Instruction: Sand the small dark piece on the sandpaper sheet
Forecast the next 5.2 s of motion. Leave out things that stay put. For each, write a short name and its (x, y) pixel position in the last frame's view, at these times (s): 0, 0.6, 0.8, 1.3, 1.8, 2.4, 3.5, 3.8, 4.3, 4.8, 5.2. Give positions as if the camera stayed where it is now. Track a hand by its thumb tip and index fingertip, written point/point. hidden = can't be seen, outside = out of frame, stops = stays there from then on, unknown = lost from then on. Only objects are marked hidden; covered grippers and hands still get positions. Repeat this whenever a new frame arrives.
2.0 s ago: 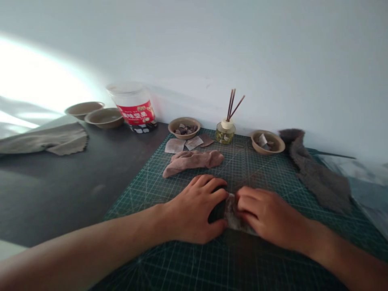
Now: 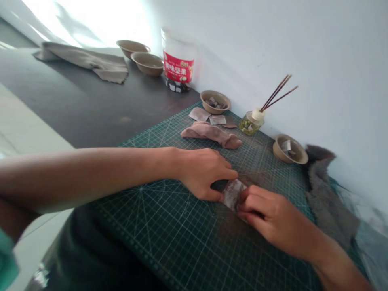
small dark piece: (238, 207) (237, 208) (243, 186) (236, 198) (231, 201) (231, 201) (240, 188) stops
left hand: (223, 198)/(225, 185) (222, 197)/(225, 185) (222, 198)/(225, 185) (220, 198)/(225, 187) (221, 199)/(226, 187) (220, 199)/(226, 187) (222, 192)/(233, 182) (225, 168)/(226, 170) (237, 166)/(228, 162) (237, 167)/(224, 159) (235, 165)/(215, 156)
right hand: (243, 204)/(244, 211) (242, 206)/(244, 214) (245, 196)/(245, 203) (243, 204)/(242, 209) (243, 201)/(242, 208) (241, 199)/(240, 205) (244, 190)/(242, 194) stops

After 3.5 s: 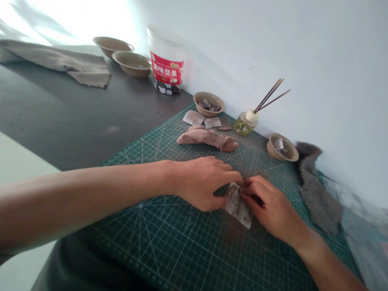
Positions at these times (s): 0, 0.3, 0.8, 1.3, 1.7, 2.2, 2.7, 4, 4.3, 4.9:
worn square sandpaper sheet: (238, 205) (238, 203) (238, 203) (238, 203) (238, 203) (238, 203) (236, 202) (248, 212) (245, 210) (244, 199)
left hand: (225, 198)/(235, 187) (226, 174)/(229, 177) (240, 173)/(231, 171) (240, 174)/(228, 169) (238, 172)/(219, 167) (230, 169)/(217, 168) (233, 182)/(233, 178) (250, 199)/(252, 183) (248, 196)/(248, 181) (241, 185)/(240, 170)
right hand: (245, 193)/(243, 197) (245, 194)/(242, 196) (244, 193)/(242, 197) (243, 194)/(242, 197) (243, 193)/(242, 197) (241, 193)/(241, 196) (241, 194)/(244, 193) (269, 187)/(258, 176) (265, 187)/(256, 177) (266, 183)/(266, 175)

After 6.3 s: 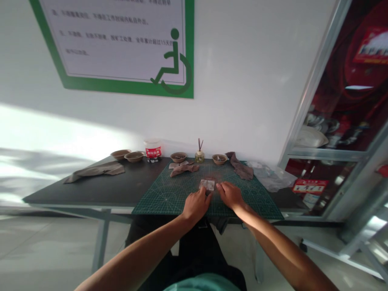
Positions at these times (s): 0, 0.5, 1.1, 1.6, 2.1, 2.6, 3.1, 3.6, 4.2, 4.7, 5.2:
small dark piece: hidden hidden hidden hidden (209, 176) (203, 186) (205, 186) (206, 187) (208, 187) (206, 181) (205, 187)
left hand: (211, 197)/(206, 194) (208, 195)/(203, 196) (210, 193)/(205, 193) (215, 176)/(215, 174) (202, 182)/(206, 177) (199, 189)/(201, 184) stops
right hand: (217, 189)/(219, 187) (227, 205)/(231, 210) (225, 198)/(227, 203) (216, 170)/(210, 170) (209, 178)/(208, 177) (203, 189)/(205, 185) (208, 187)/(207, 189) (206, 186)/(207, 188) (209, 186)/(209, 188) stops

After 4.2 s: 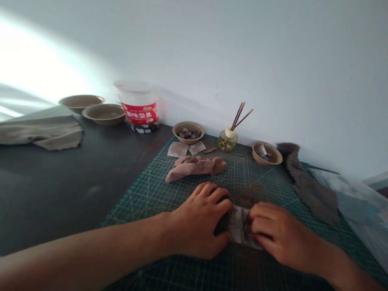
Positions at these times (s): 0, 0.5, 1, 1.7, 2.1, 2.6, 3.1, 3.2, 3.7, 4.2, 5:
small dark piece: (249, 226) (243, 209) (242, 223) (243, 204) (251, 222) (243, 208) (240, 228) (245, 206) (239, 221) (248, 235) (248, 219)

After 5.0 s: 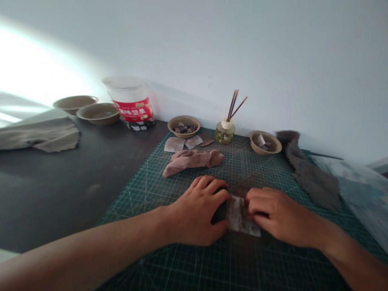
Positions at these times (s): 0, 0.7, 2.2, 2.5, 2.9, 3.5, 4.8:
small dark piece: (246, 210) (235, 210) (238, 207) (238, 205) (236, 209) (240, 205) (236, 224)
right hand: (246, 217)/(248, 225) (246, 211)/(248, 218) (242, 213)/(242, 217) (241, 211)/(242, 214) (240, 213)/(242, 217) (242, 210)/(240, 213) (244, 217)/(246, 223)

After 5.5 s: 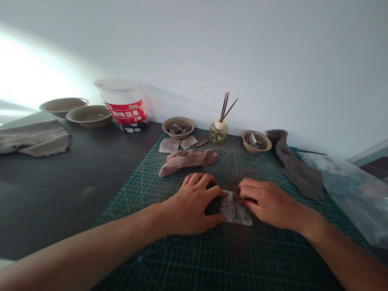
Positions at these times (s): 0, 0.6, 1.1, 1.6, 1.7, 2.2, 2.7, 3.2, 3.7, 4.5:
small dark piece: (238, 198) (239, 209) (240, 195) (236, 192) (243, 212) (234, 198) (243, 192) (236, 193) stops
pinkish-brown rolled cloth: (187, 160) (187, 160) (187, 160) (187, 160) (187, 160) (187, 160) (199, 161) (149, 129) (143, 147) (143, 147)
glass reed diffuser: (218, 133) (218, 133) (218, 133) (218, 133) (218, 133) (218, 133) (218, 133) (218, 133) (218, 133) (208, 127)
left hand: (222, 220)/(226, 197) (222, 220)/(226, 197) (222, 219)/(227, 197) (222, 219)/(228, 197) (223, 219)/(227, 197) (223, 221)/(226, 198) (194, 169)/(206, 159) (145, 135)/(148, 131) (219, 135)/(204, 119) (213, 129)/(200, 118)
right hand: (239, 209)/(241, 216) (240, 210)/(240, 217) (239, 208)/(241, 214) (241, 205)/(243, 211) (242, 210)/(244, 216) (237, 208)/(238, 213) (246, 197)/(244, 197) (241, 198)/(238, 199) (239, 196)/(240, 199) (237, 196)/(237, 198)

